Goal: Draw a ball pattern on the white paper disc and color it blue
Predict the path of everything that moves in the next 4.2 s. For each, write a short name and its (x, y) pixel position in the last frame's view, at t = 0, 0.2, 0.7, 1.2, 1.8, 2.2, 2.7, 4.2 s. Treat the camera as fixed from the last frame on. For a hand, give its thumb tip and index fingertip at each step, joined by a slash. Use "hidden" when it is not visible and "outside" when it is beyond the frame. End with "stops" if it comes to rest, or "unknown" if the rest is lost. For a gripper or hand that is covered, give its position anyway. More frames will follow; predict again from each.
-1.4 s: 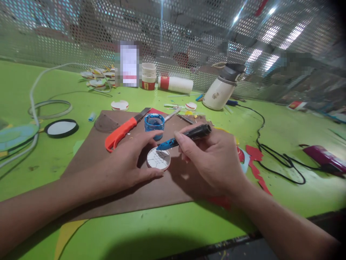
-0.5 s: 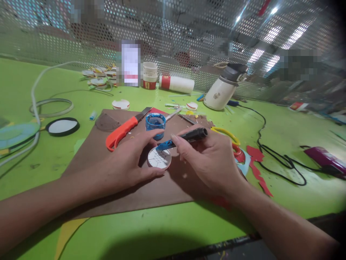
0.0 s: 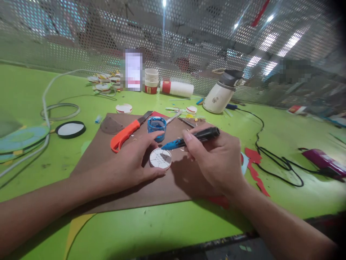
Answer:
black marker with blue tip: (191, 139) (188, 141) (185, 140) (183, 142) (182, 144) (191, 137) (184, 140) (189, 139)
right hand: (181, 133)/(190, 151) (181, 135)/(181, 146) (173, 136)/(176, 147) (170, 139)/(172, 148) (168, 142)/(166, 151) (177, 133)/(178, 143) (168, 137)/(174, 146) (175, 132)/(183, 150)

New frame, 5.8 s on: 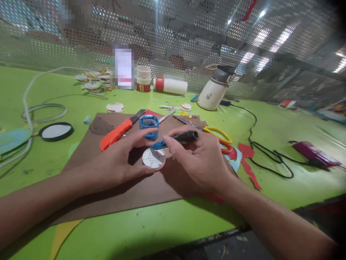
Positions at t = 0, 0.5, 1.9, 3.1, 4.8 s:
black marker with blue tip: (175, 140) (174, 140) (174, 140) (170, 147) (180, 138)
right hand: (162, 136)/(163, 148) (161, 139)/(161, 150) (162, 136)/(163, 149) (157, 147)/(157, 154) (164, 132)/(169, 147)

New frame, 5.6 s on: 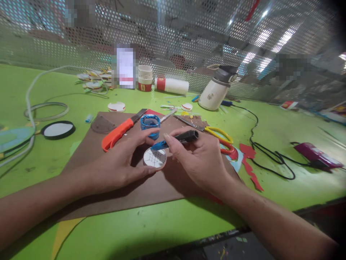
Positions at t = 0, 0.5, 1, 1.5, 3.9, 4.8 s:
black marker with blue tip: (176, 140) (173, 147) (179, 140) (176, 142) (180, 139) (193, 126)
left hand: (160, 167)/(163, 137) (160, 167)/(164, 136) (160, 168)/(163, 135) (160, 170)/(162, 135) (160, 168)/(161, 135) (155, 169)/(155, 134)
right hand: (161, 137)/(162, 148) (159, 146)/(161, 155) (167, 135)/(167, 148) (164, 139)/(167, 152) (168, 133)/(171, 146) (180, 123)/(183, 128)

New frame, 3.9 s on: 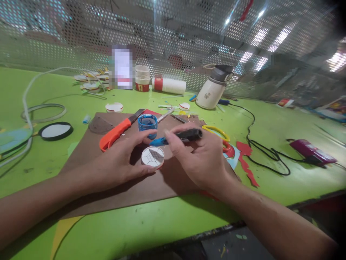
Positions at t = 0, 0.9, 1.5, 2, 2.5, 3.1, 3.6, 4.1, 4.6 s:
black marker with blue tip: (177, 137) (189, 125) (186, 118) (170, 81) (157, 109) (164, 103) (180, 110) (184, 133) (175, 139)
left hand: (158, 166)/(159, 134) (153, 168)/(153, 133) (156, 164)/(155, 147) (154, 164)/(157, 148) stops
right hand: (165, 132)/(167, 144) (176, 122)/(180, 127) (175, 116)/(178, 117) (153, 60)/(169, 94) (146, 103)/(157, 115) (151, 92)/(166, 111) (171, 84)/(181, 113) (172, 126)/(178, 135) (162, 134)/(165, 142)

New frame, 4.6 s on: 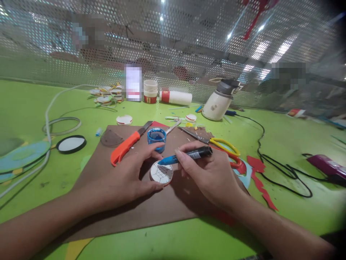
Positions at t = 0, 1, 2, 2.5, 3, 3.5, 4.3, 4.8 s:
black marker with blue tip: (185, 157) (181, 158) (183, 157) (183, 158) (188, 156) (184, 156) (182, 157) (192, 153)
left hand: (164, 183)/(164, 149) (164, 183)/(166, 148) (164, 182)/(165, 157) (165, 183)/(165, 152) (164, 181)/(164, 155) (163, 182)/(163, 146) (164, 182)/(165, 153) (165, 181)/(165, 149)
right hand: (173, 152)/(175, 159) (167, 157)/(169, 161) (171, 154)/(172, 162) (169, 155)/(172, 161) (176, 148)/(183, 162) (174, 151)/(176, 161) (170, 155)/(171, 161) (178, 147)/(186, 160)

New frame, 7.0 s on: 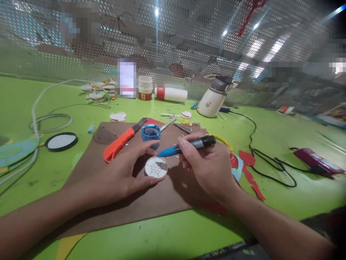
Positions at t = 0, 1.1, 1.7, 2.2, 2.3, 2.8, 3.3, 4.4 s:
black marker with blue tip: (187, 147) (178, 152) (176, 153) (175, 155) (175, 155) (183, 150) (180, 151) (176, 154)
right hand: (175, 138)/(180, 150) (167, 153)/(166, 156) (164, 157)/(164, 158) (162, 156)/(160, 158) (161, 156)/(159, 159) (169, 145)/(177, 163) (167, 148)/(164, 157) (163, 152)/(160, 161)

